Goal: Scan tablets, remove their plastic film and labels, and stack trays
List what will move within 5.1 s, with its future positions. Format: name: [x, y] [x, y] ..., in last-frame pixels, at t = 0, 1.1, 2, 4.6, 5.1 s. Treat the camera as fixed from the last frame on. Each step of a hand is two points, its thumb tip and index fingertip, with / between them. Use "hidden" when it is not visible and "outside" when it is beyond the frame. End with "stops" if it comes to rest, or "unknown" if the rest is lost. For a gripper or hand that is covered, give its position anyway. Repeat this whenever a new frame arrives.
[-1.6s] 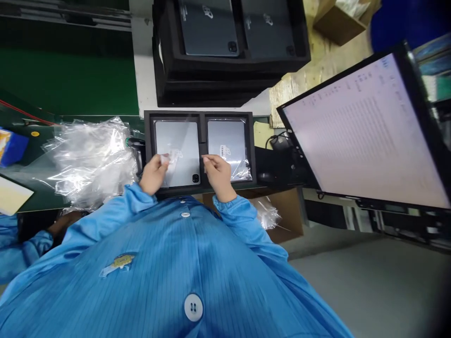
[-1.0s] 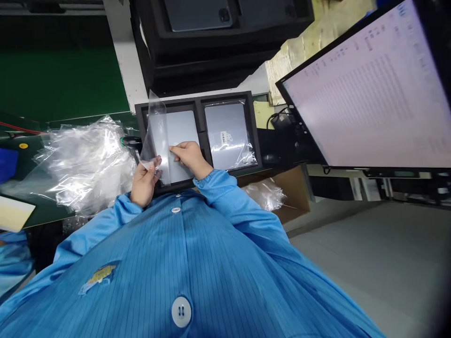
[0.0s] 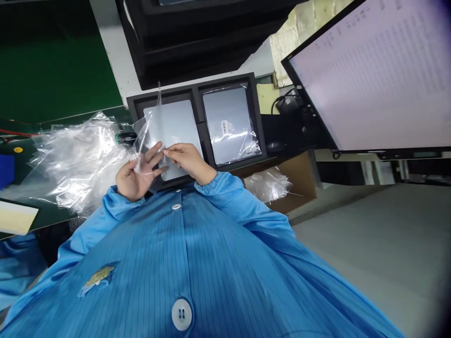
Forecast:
gray tablet: [173, 139] [173, 139] [170, 125] [188, 116] [188, 116]
gray tablet: [230, 125] [230, 125] [230, 125] [254, 111] [274, 99]
clear plastic film: [148, 136] [87, 160] hidden hidden hidden
white barcode label: [162, 150] [194, 151] [189, 136] hidden hidden
white barcode label: [225, 128] [225, 128] [225, 128] [277, 129] [238, 127]
left hand: [139, 158]/[150, 161] [118, 174]/[110, 166] [186, 141]/[190, 140] [242, 122]/[232, 125] [266, 116]/[244, 121]
right hand: [160, 151]/[163, 155] [195, 153]/[198, 154] [189, 136]/[189, 134] [271, 131]/[277, 138] [242, 130]/[239, 129]

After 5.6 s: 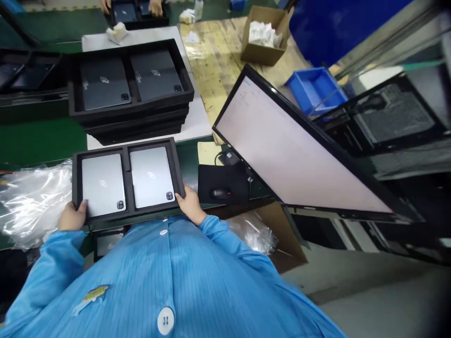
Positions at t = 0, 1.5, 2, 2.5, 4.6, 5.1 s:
black foam tray: [128, 181] [136, 87] outside stops
gray tablet: [103, 185] [106, 91] outside stops
gray tablet: [151, 177] [163, 80] outside stops
stack of black foam trays: [133, 99] [133, 99] [127, 119] [124, 121] [119, 49] [119, 49]

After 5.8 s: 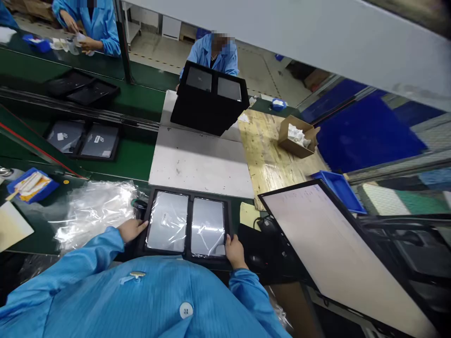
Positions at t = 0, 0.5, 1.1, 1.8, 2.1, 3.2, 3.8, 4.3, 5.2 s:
black foam tray: [189, 226] [191, 228] [190, 224] [186, 216] [191, 224] hidden hidden hidden hidden
black foam tray: [83, 139] [89, 138] [139, 150] [146, 144] [175, 171] [195, 226] [193, 219] stops
gray tablet: [66, 136] [72, 134] [122, 148] [128, 141] [153, 165] [172, 221] [172, 215] stops
gray tablet: [100, 142] [106, 139] [156, 152] [166, 143] [202, 176] [217, 228] [218, 224] stops
clear plastic film: hidden hidden hidden hidden [156, 166] [171, 223] [174, 220] [173, 220] [178, 214]
clear plastic film: hidden hidden hidden hidden [203, 176] [217, 230] [218, 226] stops
white barcode label: [61, 136] [70, 132] [119, 145] [128, 140] [152, 165] hidden hidden hidden [179, 219]
white barcode label: [98, 139] [104, 135] [153, 149] [165, 140] [201, 173] [212, 226] stops
left hand: [150, 221]/[147, 226] [127, 157]/[120, 157] [161, 169]/[162, 166] [146, 149]/[148, 145] [167, 196]/[167, 192] [142, 207]/[136, 209] [157, 246]/[161, 218] [164, 222]/[166, 227] unknown
right hand: [229, 235]/[229, 237] [228, 235]/[231, 237] [226, 232]/[229, 233] [227, 228]/[228, 230] [234, 226]/[236, 224] [237, 245]/[244, 242] [192, 215]/[192, 224] [171, 239]/[181, 226] [189, 229]/[188, 232]

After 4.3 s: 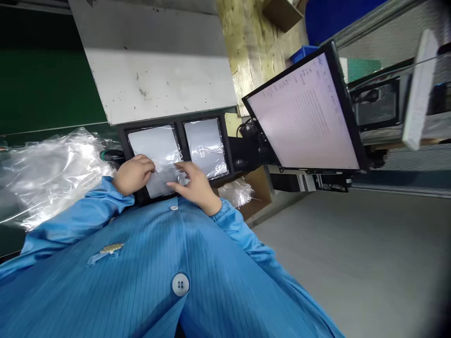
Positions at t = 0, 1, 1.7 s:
clear plastic film: [161, 163] [163, 155] [165, 150]
black and green barcode scanner: [112, 156] hidden [159, 159]
right hand: [168, 183]/[173, 166] [180, 165]/[180, 168] [178, 163]/[179, 165]

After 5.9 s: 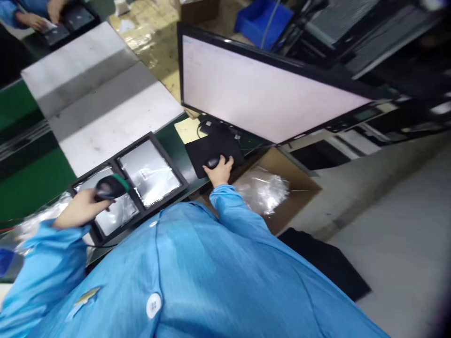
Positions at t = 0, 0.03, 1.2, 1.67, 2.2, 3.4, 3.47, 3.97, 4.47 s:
clear plastic film: [111, 208] [111, 208] hidden hidden [108, 203] [95, 205] [94, 205] [91, 202] [36, 233]
white barcode label: hidden hidden hidden hidden hidden [105, 221] [105, 221] [100, 217] [113, 206]
black and green barcode scanner: [111, 188] [114, 185] hidden hidden hidden [76, 213] stops
right hand: [205, 166]/[221, 156] [204, 167]/[221, 156] [203, 161]/[220, 149] [203, 162]/[222, 148] [196, 169]/[202, 162] [96, 213]/[109, 212] [96, 212]/[108, 212] [108, 209]/[112, 209] [111, 204]/[115, 205]

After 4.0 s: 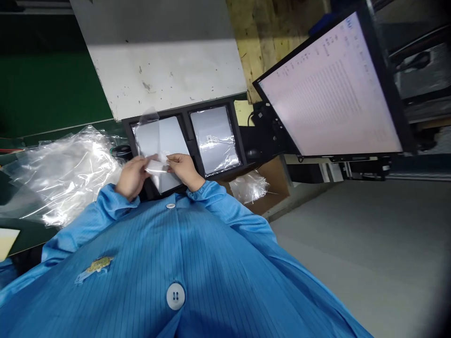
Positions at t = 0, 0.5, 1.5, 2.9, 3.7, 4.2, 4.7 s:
gray tablet: [162, 152] [162, 152] [160, 146] [184, 145] stops
clear plastic film: [150, 146] [61, 162] hidden hidden hidden hidden hidden
clear plastic film: [215, 143] [215, 143] [215, 143] [210, 135] [166, 118] [106, 165] hidden
white barcode label: [156, 166] [177, 158] [196, 157] hidden hidden hidden hidden
white barcode label: [210, 141] [210, 141] [210, 141] [210, 140] [207, 139] [210, 139] [242, 148]
left hand: [142, 157]/[142, 161] [105, 184]/[97, 190] [190, 152]/[188, 155] [212, 148]/[206, 152] [175, 139]/[169, 143] [123, 182]/[113, 186] unknown
right hand: [161, 160]/[162, 161] [179, 156]/[175, 157] [199, 155]/[198, 157] [238, 144]/[235, 145] [206, 141]/[209, 130] [211, 140]/[211, 133] [247, 146]/[244, 145]

